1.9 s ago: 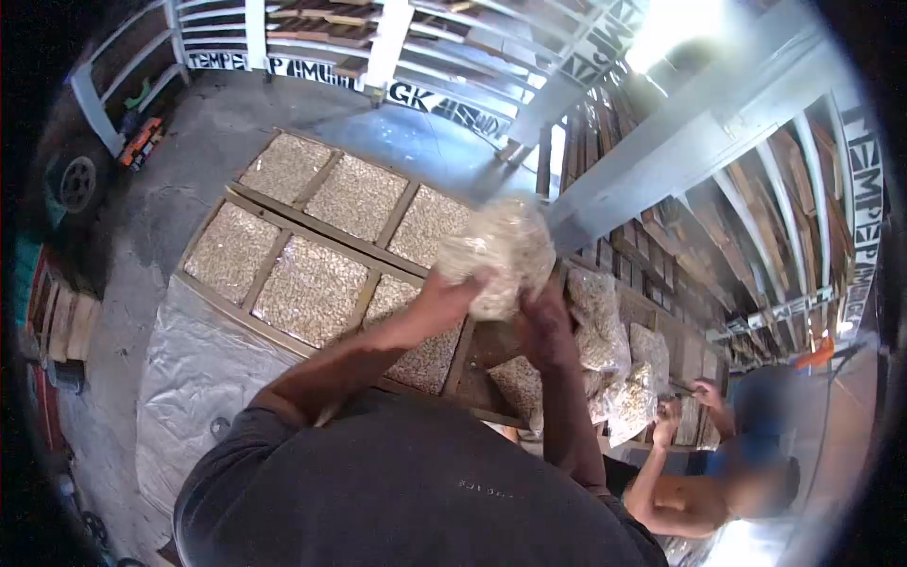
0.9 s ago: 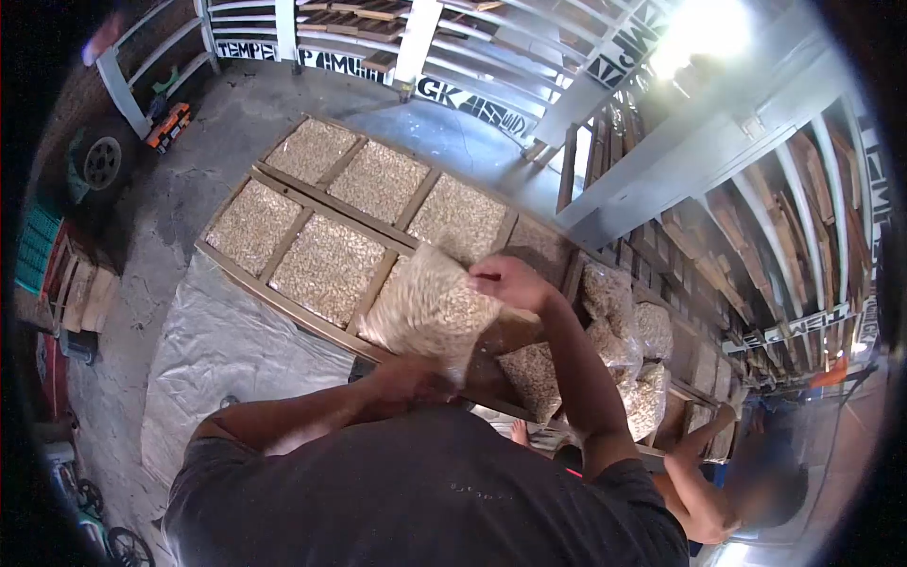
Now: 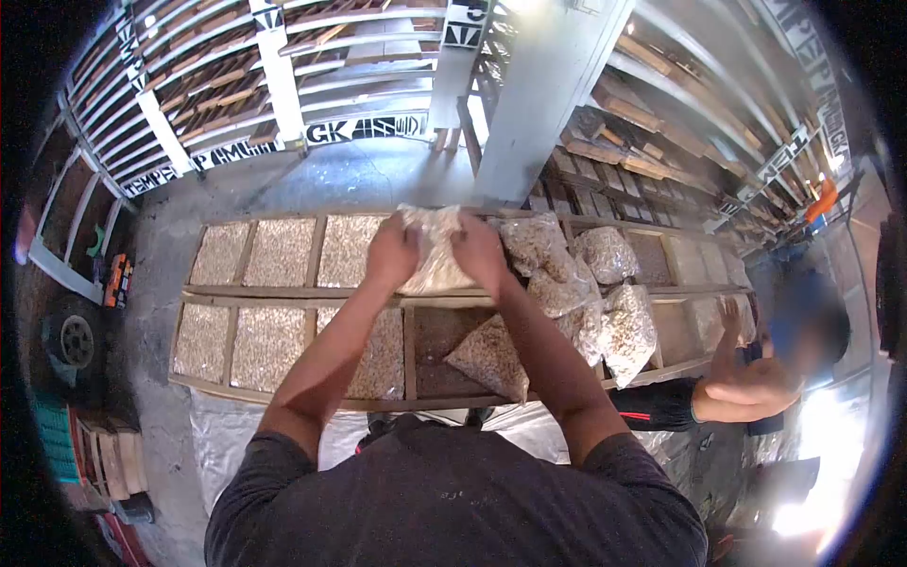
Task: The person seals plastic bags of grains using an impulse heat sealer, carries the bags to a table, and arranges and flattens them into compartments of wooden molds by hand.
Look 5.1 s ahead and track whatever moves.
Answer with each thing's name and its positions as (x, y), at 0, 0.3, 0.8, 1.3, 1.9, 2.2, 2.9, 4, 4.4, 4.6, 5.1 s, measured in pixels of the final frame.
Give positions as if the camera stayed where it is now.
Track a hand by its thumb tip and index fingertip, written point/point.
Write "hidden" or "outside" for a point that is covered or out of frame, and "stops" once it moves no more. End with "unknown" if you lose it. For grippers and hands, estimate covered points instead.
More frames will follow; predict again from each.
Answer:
clear plastic bag of grains: (490, 357) (490, 357) (490, 357) (490, 357) (490, 357) (490, 357) (498, 343) (434, 315) (411, 310) (409, 323) (401, 329)
left hand: (414, 226)/(402, 222) (443, 240)/(430, 242) (414, 281)/(415, 269) (500, 241)/(481, 204) (488, 237)/(466, 205) (497, 246)/(471, 214) (494, 244)/(471, 214) (402, 307)/(398, 282) (401, 331)/(388, 290) (368, 315)/(348, 273) (317, 327)/(370, 316)
right hand: (449, 235)/(454, 225) (465, 238)/(474, 236) (489, 270)/(491, 264) (494, 344)/(498, 339) (498, 333)/(501, 333) (496, 336)/(501, 334) (476, 378)/(479, 355) (456, 337)/(454, 319) (444, 334)/(448, 317) (432, 336)/(432, 331) (402, 330)/(407, 314)

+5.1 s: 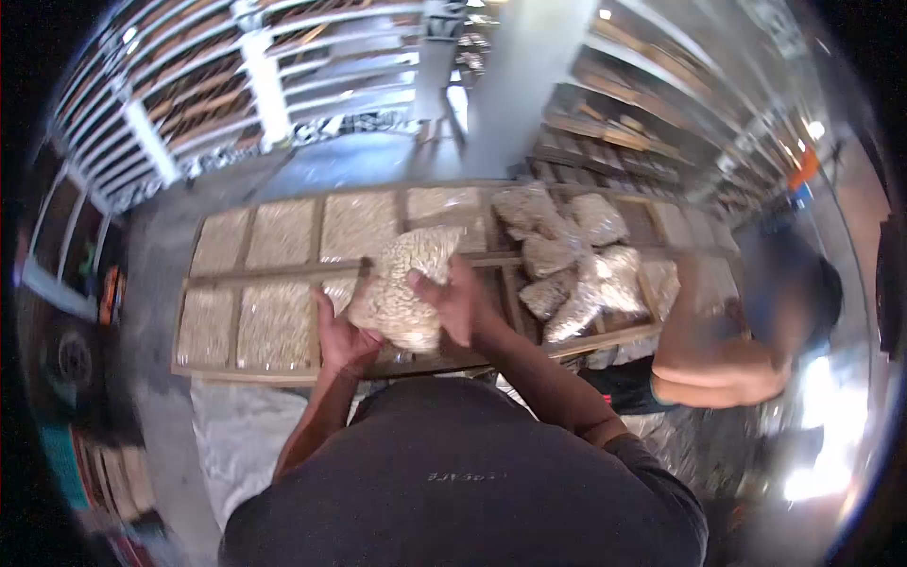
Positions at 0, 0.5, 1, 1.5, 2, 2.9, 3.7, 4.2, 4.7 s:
clear plastic bag of grains: (407, 288) (374, 314) (385, 313) (466, 313) (463, 309) (466, 309) (478, 319) stops
clear plastic bag of grains: (550, 252) (550, 252) (550, 252) (550, 252) (550, 252) (553, 247) (369, 215) (351, 223) (351, 223)
clear plastic bag of grains: (526, 210) (526, 210) (526, 210) (526, 210) (526, 210) (526, 210) (524, 210) (474, 231) (458, 287)
left hand: (327, 285)/(377, 275) (328, 289)/(323, 269) (363, 303)/(352, 296) (451, 306)/(438, 298) (433, 341)/(433, 324) (505, 297)/(484, 264) (366, 200)/(344, 191) (467, 232)/(462, 218) (482, 310)/(481, 311)
right hand: (412, 276)/(413, 266) (423, 285)/(430, 250) (407, 299)/(411, 282) (481, 304)/(487, 293) (506, 337)/(506, 324) (540, 239)/(542, 230) (515, 207)/(527, 195) (522, 236)/(504, 225) (470, 258)/(460, 239)

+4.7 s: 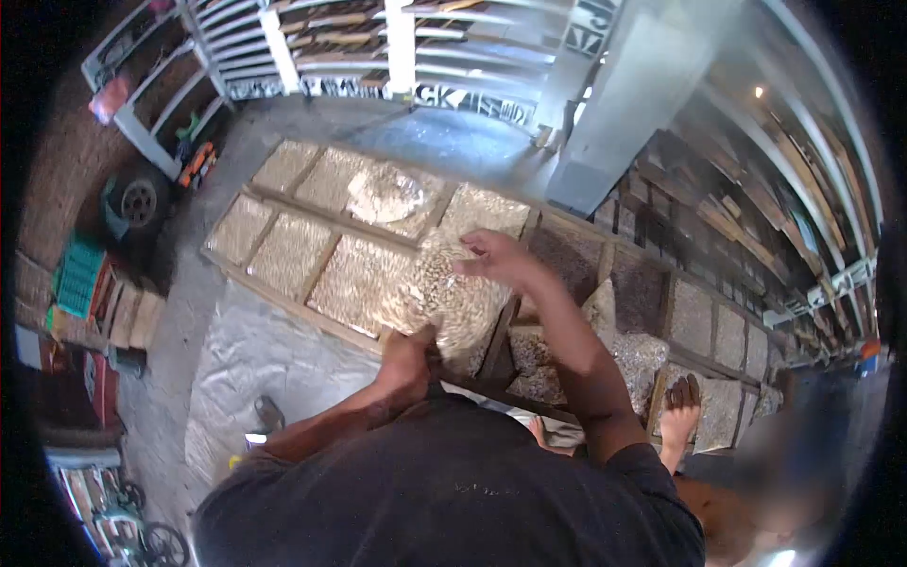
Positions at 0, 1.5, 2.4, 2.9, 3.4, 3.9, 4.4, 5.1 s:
clear plastic bag of grains: (446, 295) (558, 262) (565, 255) stops
clear plastic bag of grains: (601, 318) (601, 318) (602, 328) (588, 347) (643, 293) (628, 297) stops
clear plastic bag of grains: (537, 363) (537, 363) (537, 363) (537, 363) (537, 363) (516, 283) (491, 268) (462, 303)
left hand: (442, 327)/(447, 328) (553, 247)/(545, 240) (603, 264)/(601, 224) (605, 274)/(601, 236) (570, 287)/(571, 255) (512, 314)/(520, 264) (470, 296)/(484, 263) (442, 262)/(441, 249)
right hand: (465, 272)/(471, 250) (584, 260)/(591, 256) (582, 339)/(617, 321) (573, 351)/(613, 340) (621, 302)/(650, 281) (516, 313)/(547, 307) (512, 301)/(527, 290) (493, 296)/(501, 292)

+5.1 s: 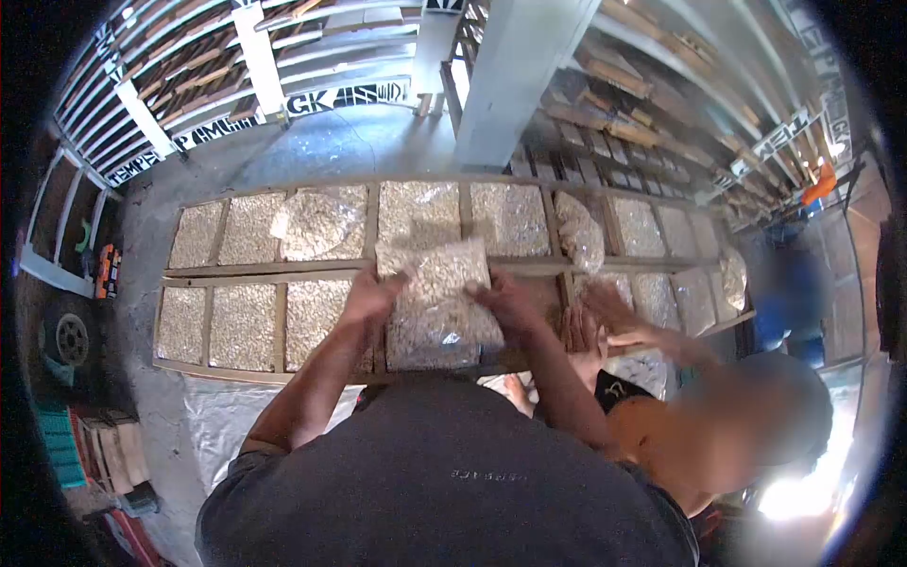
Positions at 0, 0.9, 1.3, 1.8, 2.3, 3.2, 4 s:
clear plastic bag of grains: (441, 302) (435, 301) (437, 298) (516, 282) (551, 317) (555, 316) (530, 318)
left hand: (408, 272)/(397, 258) (382, 292)/(392, 286) (400, 252)/(398, 247) (492, 266)/(480, 257) (522, 334)/(513, 314) (583, 318)/(568, 274) (565, 316)/(555, 277)
right hand: (470, 284)/(471, 276) (490, 268)/(488, 258) (482, 283)/(489, 271) (534, 281)/(532, 271) (574, 327)/(576, 311) (586, 407)/(591, 413) (556, 432)/(560, 429)

